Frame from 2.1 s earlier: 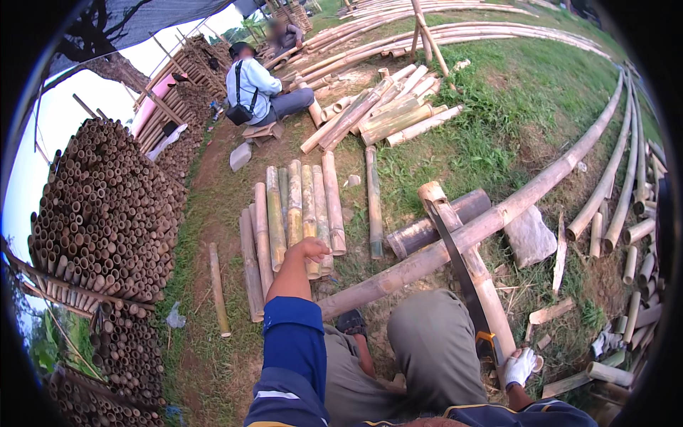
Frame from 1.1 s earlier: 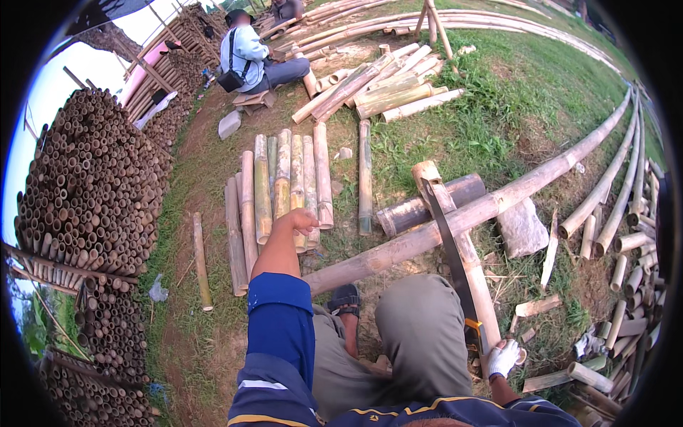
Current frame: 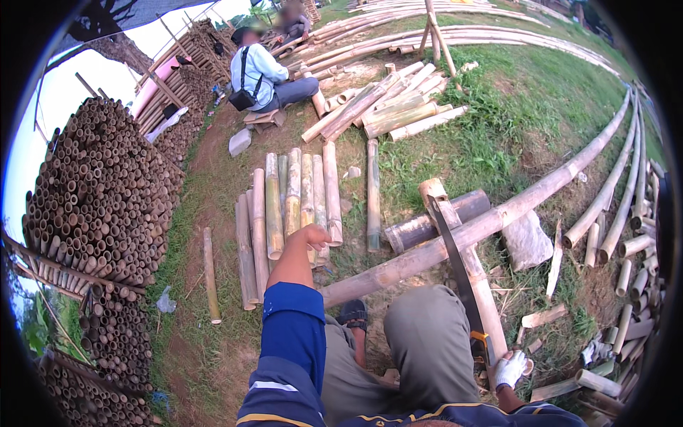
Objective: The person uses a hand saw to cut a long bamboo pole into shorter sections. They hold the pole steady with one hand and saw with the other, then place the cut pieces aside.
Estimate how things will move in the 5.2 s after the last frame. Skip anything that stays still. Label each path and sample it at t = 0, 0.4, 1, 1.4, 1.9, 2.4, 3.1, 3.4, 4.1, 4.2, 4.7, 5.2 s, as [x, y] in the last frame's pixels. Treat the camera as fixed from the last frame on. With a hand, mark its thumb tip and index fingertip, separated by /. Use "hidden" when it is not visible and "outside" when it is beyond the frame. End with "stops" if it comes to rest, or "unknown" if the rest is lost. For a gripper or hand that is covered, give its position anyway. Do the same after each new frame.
left hand: [332, 241]/[327, 240] [334, 240]/[329, 239] [331, 240]/[328, 240] [328, 240]/[325, 239] [330, 240]/[326, 239] [329, 239]/[325, 238] [328, 231]/[314, 213] [327, 241]/[325, 239] [329, 239]/[325, 237] [328, 239]/[325, 237] [324, 240]/[321, 238] [320, 237]/[319, 236]

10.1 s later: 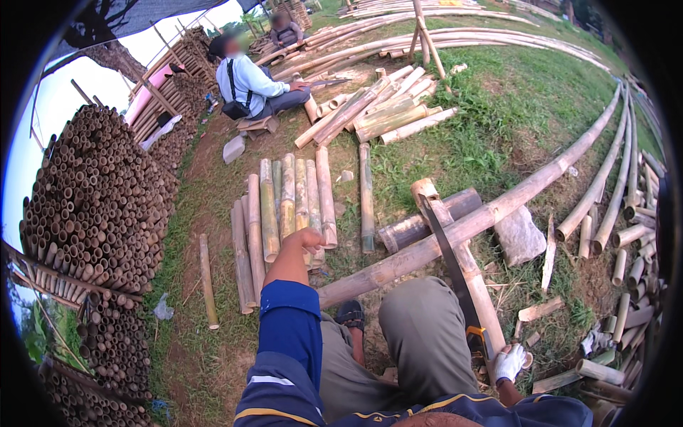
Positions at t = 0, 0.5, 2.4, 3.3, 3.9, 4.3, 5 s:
right hand: [509, 347]/[512, 347] [509, 348]/[512, 347] [506, 350]/[511, 348] [504, 347]/[509, 345] [505, 348]/[510, 345] [508, 348]/[511, 348] [440, 226]/[427, 191]

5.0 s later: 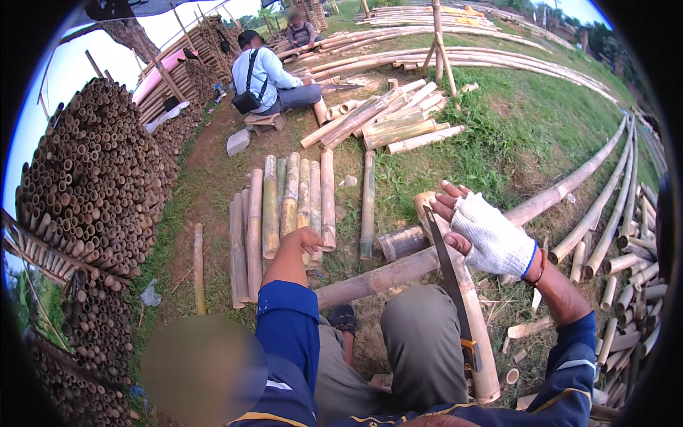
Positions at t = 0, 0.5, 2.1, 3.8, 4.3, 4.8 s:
left hand: [323, 244]/[320, 246] [310, 249]/[308, 251] [299, 248]/[297, 249] [299, 246]/[297, 246] [297, 248]/[296, 249] [303, 248]/[301, 250]
right hand: [447, 238]/[437, 203] [380, 167]/[370, 137] [386, 276]/[379, 265] unknown

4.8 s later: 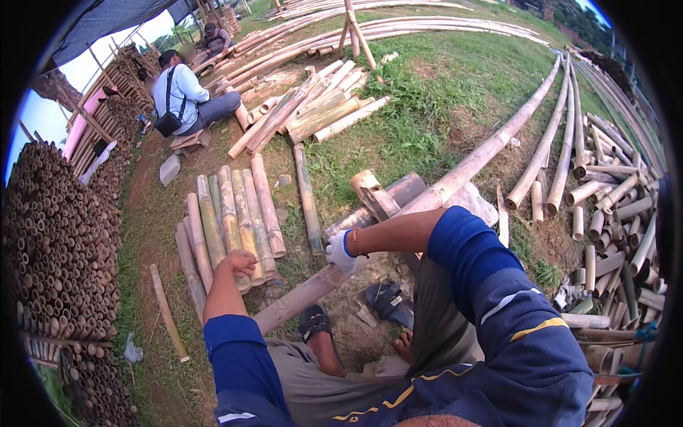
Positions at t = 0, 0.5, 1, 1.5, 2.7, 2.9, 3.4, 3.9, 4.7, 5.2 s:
hand saw with black and orange handle: [407, 256] [407, 256] [407, 256] [407, 256] [407, 256] [434, 279] [429, 265] [437, 276] [445, 284] [442, 284]
left hand: [259, 259]/[258, 261] [227, 252]/[224, 251] [215, 283]/[215, 287] [219, 281]/[219, 278] [348, 234]/[339, 218] [375, 261]/[357, 236] stops

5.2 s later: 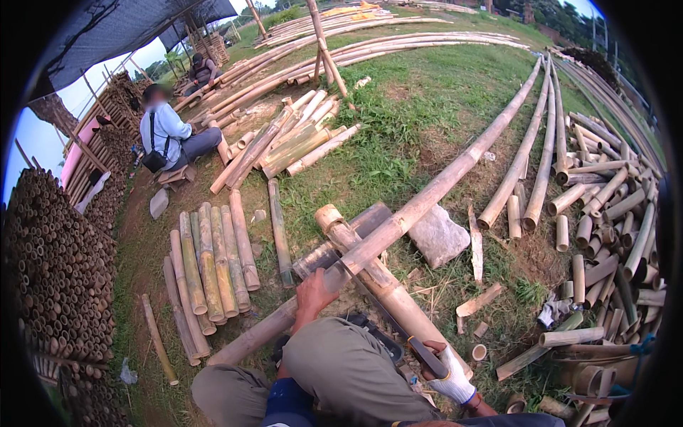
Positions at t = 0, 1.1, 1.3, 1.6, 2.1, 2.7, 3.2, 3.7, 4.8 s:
hand saw with black and orange handle: [388, 316] [386, 317] [387, 315] [393, 317] [387, 314] [361, 282] [364, 292] [385, 323] [375, 308]
right hand: [422, 370]/[427, 344] [415, 378]/[421, 353] [416, 379]/[422, 355] [414, 379]/[421, 355] [417, 378]/[424, 354] [396, 334]/[401, 305] [402, 337]/[405, 316] [435, 371]/[436, 349] [403, 346]/[403, 325]

